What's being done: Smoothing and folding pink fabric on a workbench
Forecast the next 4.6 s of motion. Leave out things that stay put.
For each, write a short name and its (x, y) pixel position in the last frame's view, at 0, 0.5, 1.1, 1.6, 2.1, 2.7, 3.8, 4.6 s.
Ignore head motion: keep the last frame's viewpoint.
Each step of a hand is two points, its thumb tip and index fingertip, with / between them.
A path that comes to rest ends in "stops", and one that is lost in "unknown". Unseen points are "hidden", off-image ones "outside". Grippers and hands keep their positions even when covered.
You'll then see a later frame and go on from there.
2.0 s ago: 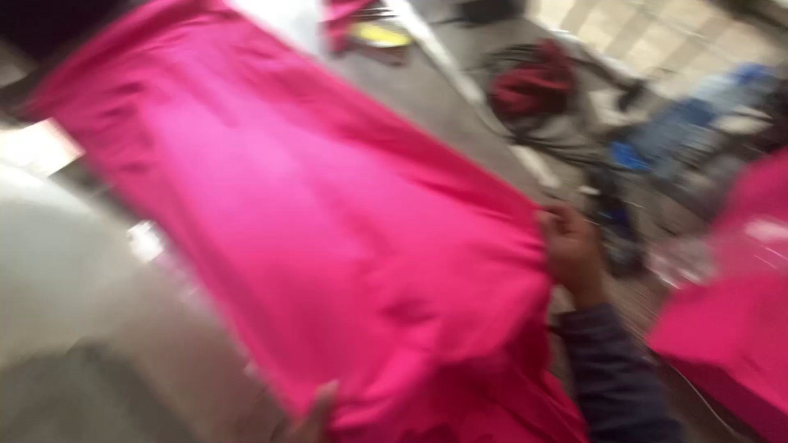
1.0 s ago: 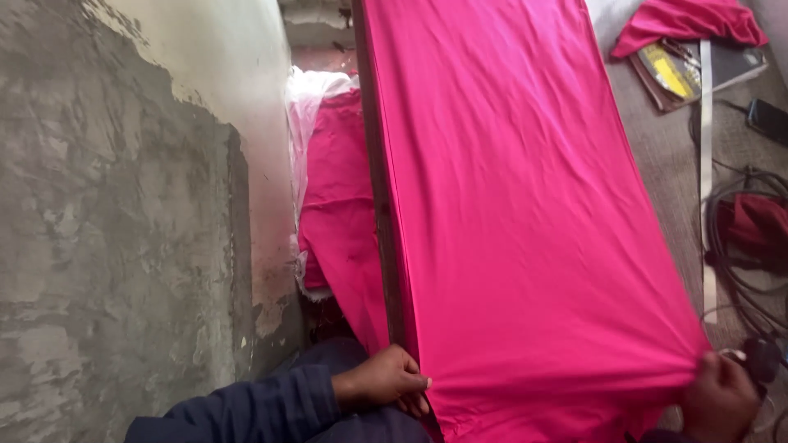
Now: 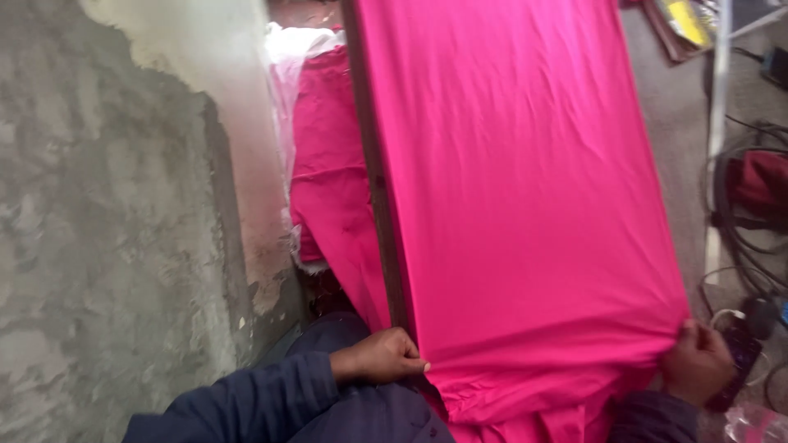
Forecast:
long sheet of pink fabric: (517, 197) (528, 195) (497, 152) (527, 204) (519, 206) (505, 181) (490, 79) (494, 14)
left hand: (427, 366)/(395, 364) (429, 370)/(403, 381) (427, 366)/(400, 376) (425, 363)/(401, 376) (425, 361)/(411, 362) (394, 356)/(397, 359) (356, 37)/(363, 53) (381, 69)/(377, 79)
right hand: (690, 322)/(690, 319) (678, 345)/(680, 344) (529, 246)/(572, 211) (628, 254)/(675, 263) (355, 308)/(375, 250) (345, 319)/(365, 258) (430, 74)/(467, 41) (325, 36)/outside

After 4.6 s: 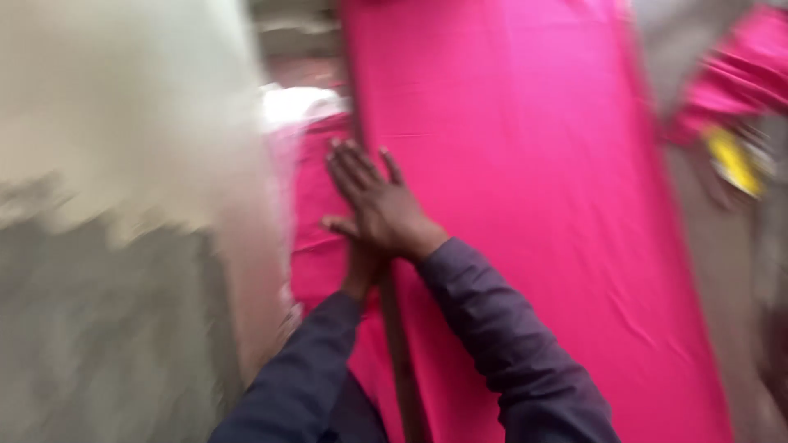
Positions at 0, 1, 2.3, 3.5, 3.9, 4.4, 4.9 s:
long sheet of pink fabric: (523, 203) (512, 236) (554, 339) outside outside outside (562, 374)
left hand: (384, 212)/(379, 214) (365, 204)/(375, 216) outside outside outside outside outside
right hand: (324, 230)/(328, 161) (599, 357)/(634, 320) outside outside outside outside/(516, 432) outside

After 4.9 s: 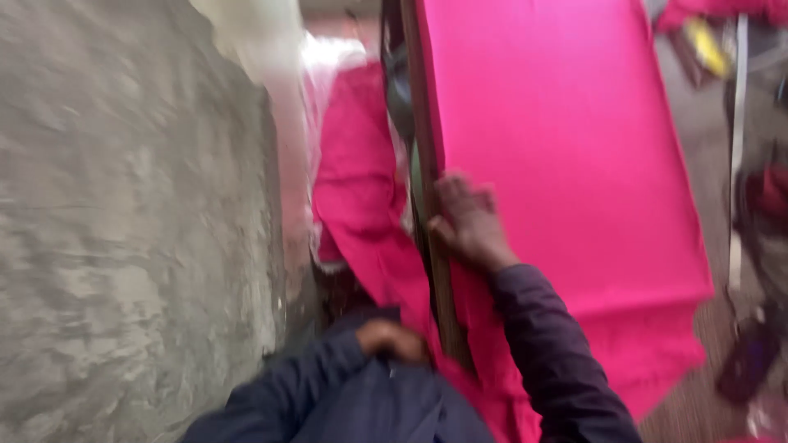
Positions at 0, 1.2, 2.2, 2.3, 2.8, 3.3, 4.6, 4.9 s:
long sheet of pink fabric: (560, 160) (564, 228) (556, 153) (553, 123) (542, 99) (607, 153) (613, 197) (634, 200)
left hand: (419, 368)/(413, 370) (380, 272)/(376, 267) outside outside (545, 291)/(566, 285) (512, 342)/(553, 331) (478, 338)/(496, 321) (509, 364)/(525, 324)

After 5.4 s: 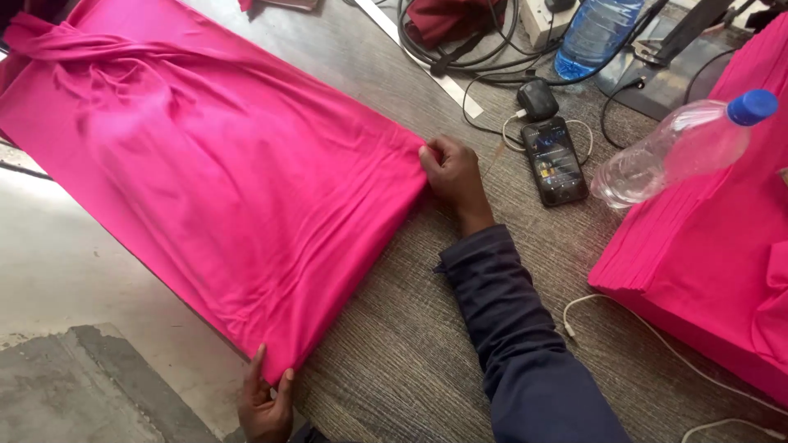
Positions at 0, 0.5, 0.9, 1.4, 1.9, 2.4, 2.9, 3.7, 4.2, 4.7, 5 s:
long sheet of pink fabric: (215, 166) (232, 160) (237, 169) (225, 175) (227, 177) (219, 178) (220, 185) (226, 180) (234, 189) (237, 185) (250, 191)
left hand: (291, 372)/(261, 349) (284, 371)/(266, 361) (285, 376)/(274, 364) (285, 379)/(275, 365) (284, 379)/(276, 367) (286, 381)/(277, 368) (288, 382)/(279, 369) (286, 381)/(277, 369) (292, 380)/(281, 369) (267, 376)/(244, 355) (282, 381)/(274, 367)
right hand: (423, 150)/(432, 164) (425, 148)/(429, 156) (429, 149)/(431, 151) (428, 149)/(430, 153) (429, 149)/(430, 153) (423, 149)/(427, 152) (426, 149)/(427, 151) (425, 149)/(426, 153) (428, 147)/(432, 148) (435, 145)/(438, 144) (435, 145)/(439, 145)

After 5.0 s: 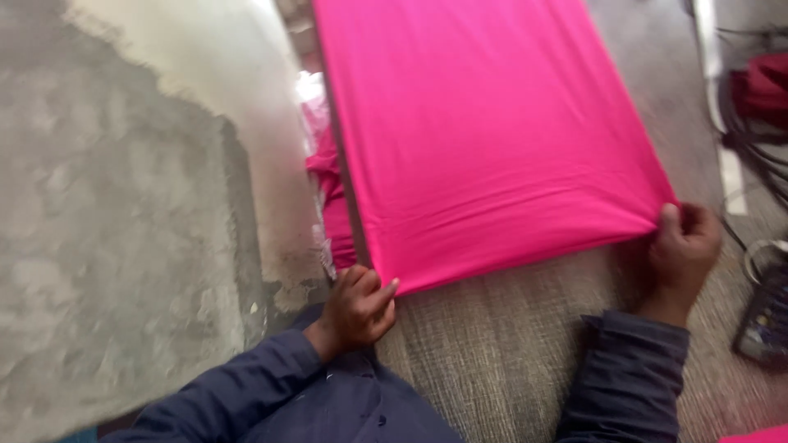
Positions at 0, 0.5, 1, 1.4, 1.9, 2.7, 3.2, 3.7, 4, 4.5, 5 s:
long sheet of pink fabric: (480, 123) (454, 114) (481, 95) (515, 93) (484, 83) (500, 105) (450, 89) (456, 90) (451, 100) (434, 92) (441, 102)
left hand: (393, 300)/(397, 284) (418, 269)/(420, 266) (481, 140)/(496, 122) (559, 153)/(582, 139) (526, 274)/(564, 228) (445, 333)/(460, 309) (382, 155)/(357, 141) (381, 156)/(376, 167) (392, 184)/(378, 193) (367, 209)/(359, 215) (353, 129)/(351, 135)
right hand: (672, 209)/(672, 211) (671, 214)/(673, 216) (667, 214)/(674, 215) (676, 216)/(677, 216) (673, 208)/(672, 199) (596, 183)/(653, 171) (546, 178)/(603, 173) (553, 182)/(607, 173) (556, 184)/(606, 173) (547, 183)/(600, 176) (430, 214)/(453, 171)

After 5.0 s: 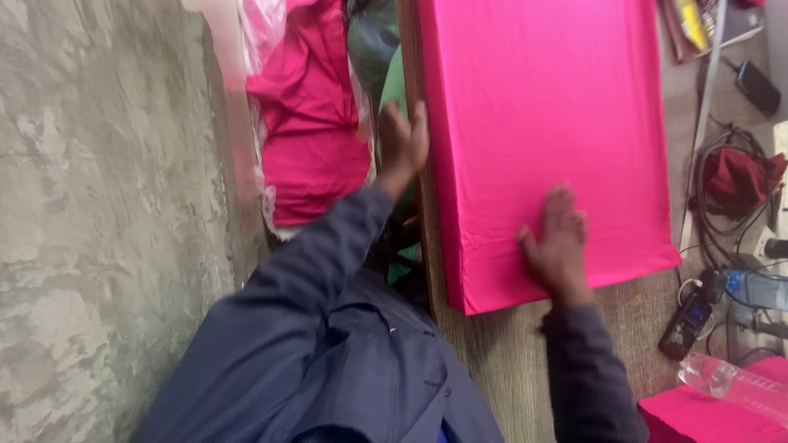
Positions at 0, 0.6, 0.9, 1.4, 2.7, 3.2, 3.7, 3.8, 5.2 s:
long sheet of pink fabric: (554, 123) (549, 65) (545, 63) (550, 3) (539, 108) (569, 133) (569, 153) (586, 152) (647, 172)
left hand: (416, 105)/(399, 105) (406, 25)/(414, 60) (406, 27)/(408, 56) (411, 11)/(409, 34) (401, 48)/(407, 65) (417, 48)/(417, 73) (465, 117)/(442, 87) (603, 171)/(617, 123) (583, 335)/(609, 307)
right hand: (510, 235)/(543, 197) (430, 213)/(434, 151) (495, 76)/(518, 45) (405, 12)/outside (642, 220)/(668, 236) (405, 295)/(415, 225) (441, 286)/(477, 237) (426, 295)/(460, 243) (694, 333)/(747, 346)

